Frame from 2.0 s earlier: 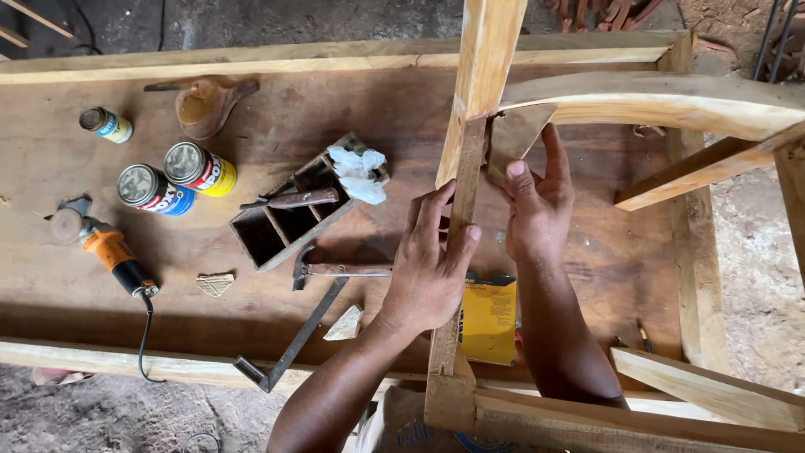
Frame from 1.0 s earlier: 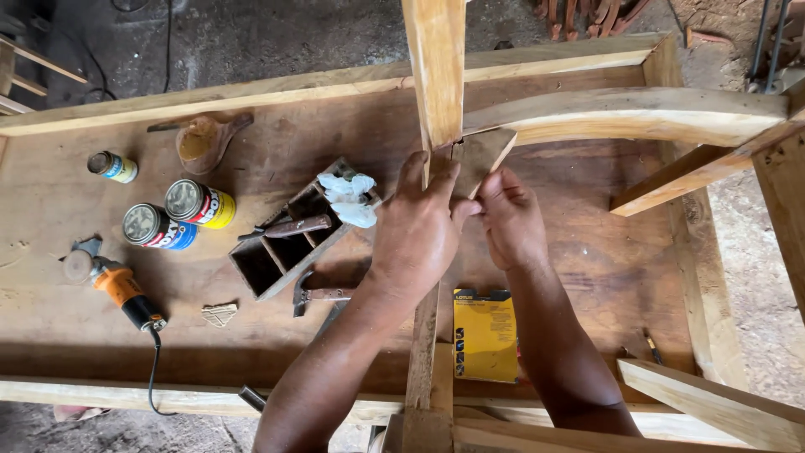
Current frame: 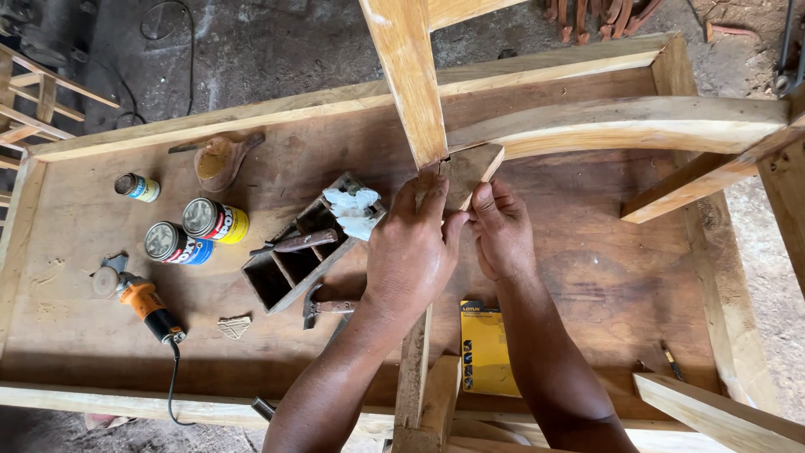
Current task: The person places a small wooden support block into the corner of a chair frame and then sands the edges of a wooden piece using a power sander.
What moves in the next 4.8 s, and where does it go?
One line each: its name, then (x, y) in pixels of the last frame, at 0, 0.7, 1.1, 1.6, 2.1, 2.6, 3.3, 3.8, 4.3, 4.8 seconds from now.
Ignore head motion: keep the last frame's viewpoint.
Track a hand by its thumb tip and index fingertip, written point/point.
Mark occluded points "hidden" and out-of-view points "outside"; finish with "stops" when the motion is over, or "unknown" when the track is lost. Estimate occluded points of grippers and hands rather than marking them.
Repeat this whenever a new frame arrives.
small triangular wooden block: (472, 170) (473, 170) (473, 168) (472, 168) (473, 169) (472, 169) (472, 174) (515, 259) (406, 432) (241, 351)
orange angle grinder with sanding disc: (142, 299) (142, 299) (142, 299) (142, 299) (142, 299) (142, 299) (142, 299) (142, 299) (142, 299) (161, 287)
left hand: (465, 218)/(440, 177) (464, 216)/(440, 179) (466, 214)/(442, 176) (466, 217)/(441, 177) (468, 216)/(441, 180) (466, 217)/(439, 177) (467, 221)/(439, 180) (354, 244)/(351, 217) (270, 357)/(264, 347) (192, 300)/(172, 304)
right hand: (486, 186)/(464, 184) (486, 184)/(464, 184) (485, 185)/(464, 181) (486, 183)/(463, 184) (508, 185)/(508, 158) (488, 171)/(511, 146) (489, 175)/(507, 156) (524, 268)/(540, 243) (420, 445)/(416, 414) (249, 366)/(254, 345)

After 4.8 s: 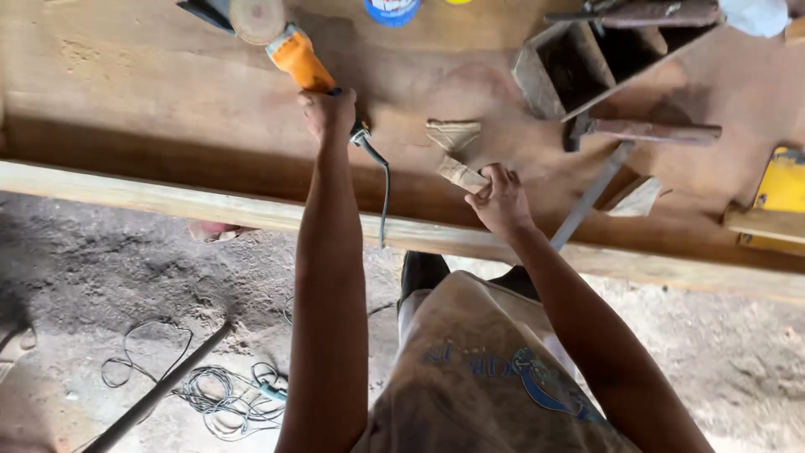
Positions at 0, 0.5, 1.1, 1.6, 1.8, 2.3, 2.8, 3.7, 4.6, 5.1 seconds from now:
small triangular wooden block: (463, 175) (471, 172) (482, 168) (482, 168) (485, 171) (436, 253) (428, 239) (425, 236) stops
orange angle grinder with sanding disc: (302, 63) (456, 237) (618, 391) (539, 357) (510, 358) (459, 355) (424, 323) (407, 313) (417, 309) (416, 308)
left hand: (350, 93)/(309, 96) (443, 298)/(459, 251) (523, 425)/(564, 415) (435, 354)/(466, 358) (475, 193)/(484, 148) (414, 244)/(445, 229) (417, 235)/(443, 230) (414, 229)/(443, 232) stops
right hand: (467, 196)/(484, 170) (479, 286)/(450, 215) (567, 389)/(578, 362) (497, 353)/(511, 337) (469, 355)/(482, 341) (417, 363)/(434, 341) (384, 345)/(400, 324) (373, 332)/(383, 316) (380, 324)/(392, 307) (380, 323)/(392, 307)

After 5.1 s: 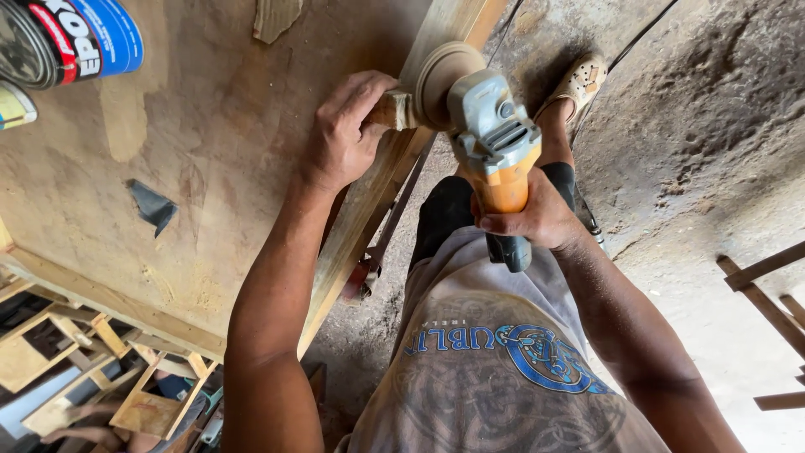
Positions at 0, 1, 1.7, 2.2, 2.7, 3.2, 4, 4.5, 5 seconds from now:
small triangular wooden block: (395, 109) (412, 116) (394, 110) (399, 110) (389, 108) (397, 116) stops
orange angle grinder with sanding disc: (497, 166) (522, 185) (489, 191) (493, 193) (489, 183) (492, 196) (499, 177) (497, 189) (498, 190)
left hand: (385, 119)/(392, 77) (390, 118)/(398, 85) (369, 112)/(396, 77) (371, 112)/(397, 80) (377, 112)/(396, 77) (383, 121)/(397, 82) stops
right hand: (483, 227)/(478, 197) (510, 245)/(499, 205) (485, 247)/(480, 218) (488, 250)/(480, 225) (486, 238)/(479, 210) (492, 249)/(481, 215) (495, 233)/(488, 207) (483, 246)/(481, 224) (489, 244)/(480, 223)

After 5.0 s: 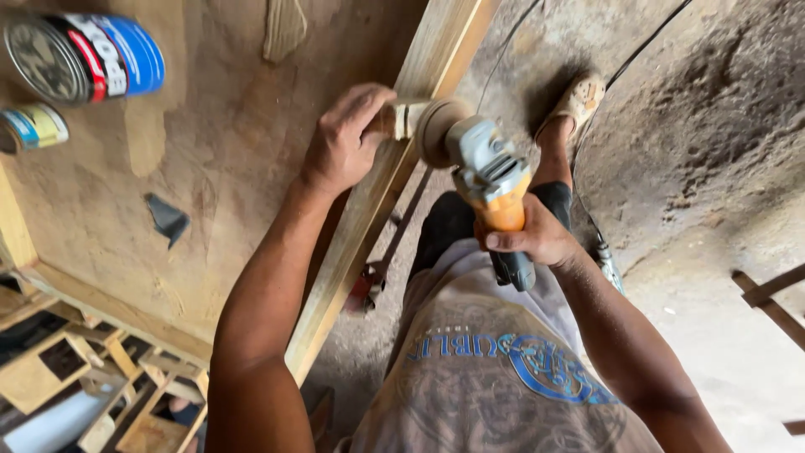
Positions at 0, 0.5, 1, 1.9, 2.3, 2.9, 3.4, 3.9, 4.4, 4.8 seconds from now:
small triangular wooden block: (399, 120) (418, 120) (406, 122) (407, 119) (322, 89) (225, 203) (313, 121) (330, 86) outside hidden
orange angle grinder with sanding disc: (496, 191) (522, 198) (505, 185) (507, 186) (492, 210) (156, 273) (177, 246) (198, 169) (192, 173) (192, 173)
left hand: (387, 129)/(392, 92) (384, 129)/(392, 95) (386, 128)/(390, 92) (397, 127)/(394, 91) (330, 122)/(280, 95) (330, 308)/(295, 269) (260, 238)/(252, 228) (257, 168)/(231, 203) (264, 124)/(224, 148) unknown
right hand: (487, 244)/(479, 225) (507, 247)/(497, 222) (496, 236)/(486, 213) (498, 236)/(489, 211) (506, 251)/(498, 196) (246, 265)/(242, 236) (312, 149)/(284, 98) (355, 74)/(305, 35) outside unknown

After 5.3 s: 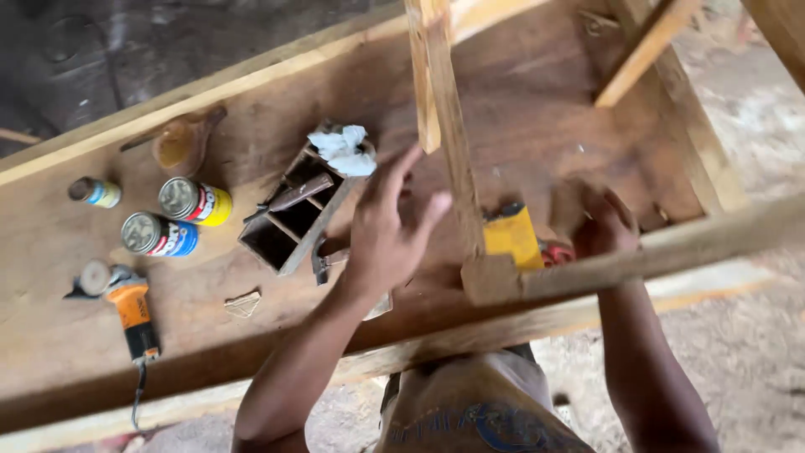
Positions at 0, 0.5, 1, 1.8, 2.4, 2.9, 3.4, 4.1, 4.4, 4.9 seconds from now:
small triangular wooden block: (572, 205) (466, 37) (467, 36) (463, 14) (465, 27) (465, 28) (464, 29) (467, 26) (500, 69) (535, 303)
left hand: (449, 198)/(416, 146) (466, 107)/(416, 58) (478, 82)/(417, 66) (474, 43)/(427, 62) (478, 57)/(427, 75) (477, 58)/(429, 78) (477, 57)/(428, 75) (479, 54)/(432, 79) (447, 62)/(433, 90) (362, 325)/(366, 309)
right hand: (595, 201)/(578, 178) (483, 25)/(467, 38) (483, 30)/(457, 42) (479, 19)/(452, 31) (484, 37)/(458, 38) (486, 35)/(460, 38) (485, 37)/(459, 39) (482, 26)/(460, 41) (507, 69)/(494, 63) (533, 318)/(550, 289)

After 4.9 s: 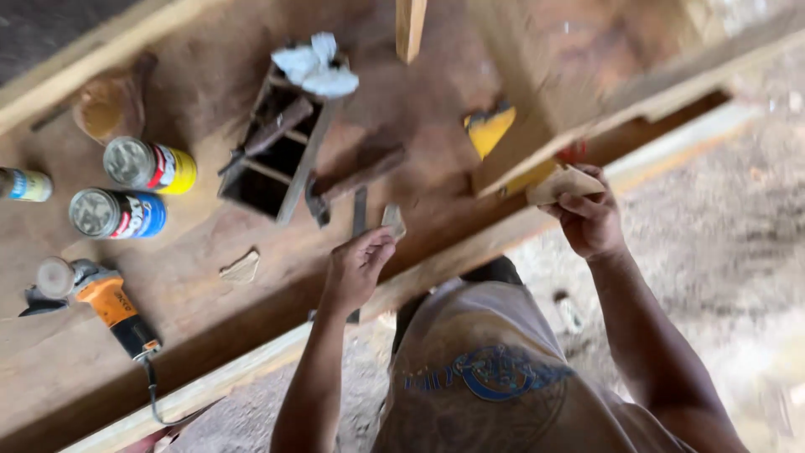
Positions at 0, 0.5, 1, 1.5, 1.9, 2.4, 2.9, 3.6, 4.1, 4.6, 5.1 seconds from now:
small triangular wooden block: (562, 186) (364, 334) (259, 365) (253, 359) (253, 359) (253, 359) (253, 359) (235, 374) stops
orange angle grinder with sanding disc: (108, 302) (108, 302) (121, 291) (96, 303) (156, 426) (341, 429) (324, 435) (276, 437) (269, 433) stops
left hand: (387, 247)/(387, 231) (351, 360)/(347, 337) (130, 300)/(92, 306) (109, 309)/(109, 295) outside/(165, 419) outside outside (226, 372)/(240, 360) stops
right hand: (563, 200)/(574, 170) (370, 348)/(372, 320) (269, 364)/(259, 346) (240, 395)/(246, 368) outside/(163, 439) outside/(317, 437) outside/(298, 437) outside outside/(247, 451) stops

